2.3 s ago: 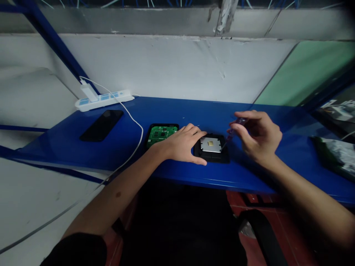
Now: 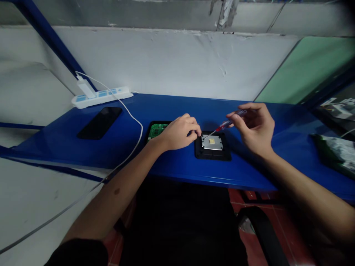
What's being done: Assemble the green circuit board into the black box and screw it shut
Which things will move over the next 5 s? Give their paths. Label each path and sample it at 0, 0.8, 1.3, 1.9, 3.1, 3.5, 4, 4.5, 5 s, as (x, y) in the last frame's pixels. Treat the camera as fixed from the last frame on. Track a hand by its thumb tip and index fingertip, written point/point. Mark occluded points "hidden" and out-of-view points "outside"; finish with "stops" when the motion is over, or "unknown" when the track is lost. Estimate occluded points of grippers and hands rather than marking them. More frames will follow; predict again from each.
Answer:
clear purple and red screwdriver: (225, 125) (224, 125) (225, 125) (225, 125) (225, 125) (225, 126) (211, 120) (212, 122) (213, 123)
left hand: (194, 131)/(199, 138) (194, 132)/(199, 139) (197, 135)/(202, 142) (197, 136)/(205, 140) (196, 136)/(202, 143) (196, 137)/(202, 144) (195, 137)/(200, 142) (207, 163)/(208, 132) (205, 164)/(207, 134)
right hand: (231, 117)/(239, 110) (229, 118)/(238, 110) (229, 117)/(237, 110) (229, 118)/(237, 111) (229, 118)/(238, 109) (230, 118)/(238, 110) (213, 122)/(210, 105) (211, 122)/(213, 102) (214, 118)/(215, 105)

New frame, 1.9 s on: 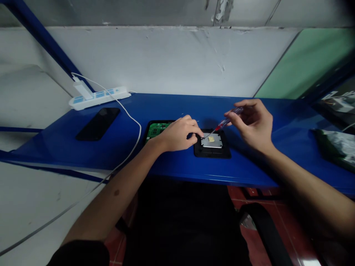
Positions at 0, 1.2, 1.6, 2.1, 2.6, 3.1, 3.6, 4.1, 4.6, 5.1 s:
clear purple and red screwdriver: (224, 123) (223, 123) (223, 123) (209, 118) (210, 120) stops
left hand: (196, 135)/(204, 139) (195, 135)/(201, 141) (195, 135)/(201, 142) (194, 136)/(199, 140) (206, 161)/(206, 130) stops
right hand: (227, 115)/(235, 108) (227, 116)/(236, 106) (228, 116)/(236, 107) (211, 120)/(207, 103) (209, 120)/(210, 100) (212, 116)/(212, 102) (216, 115)/(213, 94) (216, 115)/(212, 94) (217, 115)/(210, 97) (211, 119)/(210, 102)

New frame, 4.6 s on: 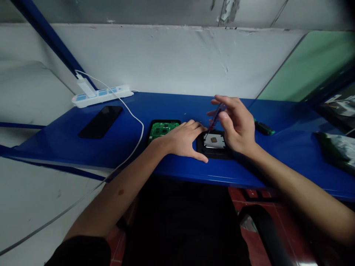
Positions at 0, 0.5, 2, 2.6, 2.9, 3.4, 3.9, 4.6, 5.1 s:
clear purple and red screwdriver: (214, 120) (215, 121) (213, 122) (212, 121) (212, 121) (210, 123) (222, 114) (231, 110) (236, 115)
black cover with silver metal plate: (214, 144) (214, 144) (214, 144) (214, 144) (214, 145) (213, 145) (215, 144) (217, 142) (235, 148)
left hand: (208, 162)/(208, 133) (208, 162)/(209, 132) (208, 162)/(209, 131) (208, 162)/(209, 132) (208, 161)/(209, 132) (208, 162)/(208, 133) (207, 162)/(209, 133) (207, 164)/(209, 132) (222, 167)/(226, 143)
right hand: (221, 116)/(216, 97) (216, 120)/(215, 102) (213, 119)/(214, 101) (219, 118)/(217, 95) (217, 118)/(213, 101) (210, 118)/(212, 102) (226, 107)/(228, 91) (227, 111)/(227, 110) (248, 109)/(245, 110)

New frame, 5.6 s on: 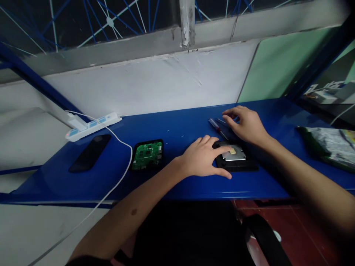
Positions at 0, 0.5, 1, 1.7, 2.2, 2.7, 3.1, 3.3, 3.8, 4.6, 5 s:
black cover with silver metal plate: (235, 157) (231, 164) stops
green circuit board: (148, 154) (152, 153) (164, 161) (189, 152) (189, 152) (188, 151) (188, 150) (188, 151) (189, 146) (188, 140) (187, 136)
black box base: (148, 157) (153, 157) (164, 164) (188, 156) (188, 157) (188, 156) (187, 157) (187, 157) (188, 159) (181, 162) (181, 162)
left hand: (233, 179)/(231, 149) (158, 168)/(157, 136) (166, 182)/(166, 143) (187, 175)/(188, 133) (187, 172)/(186, 134) (184, 172)/(187, 135) (185, 171)/(186, 135) (185, 172)/(188, 136) (183, 172)/(182, 128) (183, 157)/(181, 119) (183, 153)/(179, 117)
right hand: (224, 117)/(222, 115) (220, 120)/(218, 119) (220, 121)/(218, 119) (200, 152)/(198, 139) (207, 169)/(202, 149) (207, 170)/(203, 147) (206, 159)/(194, 141) (206, 157)/(194, 137) (205, 152)/(199, 130) (205, 146)/(204, 123) (200, 159)/(197, 116)

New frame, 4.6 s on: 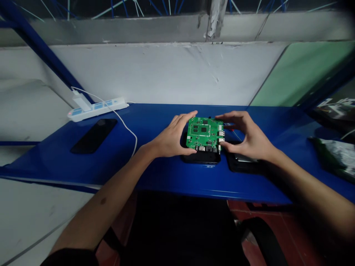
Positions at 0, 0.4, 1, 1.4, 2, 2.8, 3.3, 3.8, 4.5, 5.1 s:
green circuit board: (205, 134) (205, 130) (204, 129) (205, 130) (204, 134) (204, 134) (205, 129) (207, 128) (205, 131) (205, 131)
left hand: (195, 152)/(198, 112) (195, 147)/(198, 110) (195, 147)/(201, 112) (195, 147)/(200, 112) (202, 149)/(207, 114) (210, 158)/(200, 104) (210, 156)/(193, 101) (199, 145)/(191, 102) (196, 146)/(198, 108) (196, 148)/(198, 109)
right hand: (221, 143)/(225, 119) (213, 156)/(219, 110) (212, 151)/(216, 111) (212, 152)/(218, 111) (208, 156)/(218, 111) (209, 167)/(216, 110) (211, 157)/(227, 103) (213, 152)/(229, 102) (215, 158)/(227, 105) (214, 155)/(229, 104)

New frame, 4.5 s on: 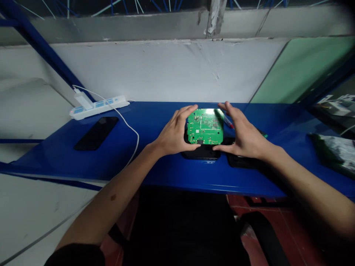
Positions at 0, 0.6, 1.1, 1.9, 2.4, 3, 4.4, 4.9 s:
left hand: (197, 143)/(198, 104) (197, 144)/(198, 105) (200, 146)/(206, 109) (208, 148)/(196, 96) (210, 149)/(193, 95) (201, 145)/(199, 104) (197, 145)/(200, 107) (199, 148)/(202, 108)
right hand: (215, 154)/(227, 101) (214, 151)/(229, 100) (211, 151)/(228, 99) (208, 157)/(227, 100) (209, 154)/(223, 101) (212, 149)/(223, 101) (220, 142)/(222, 102) (219, 142)/(220, 104)

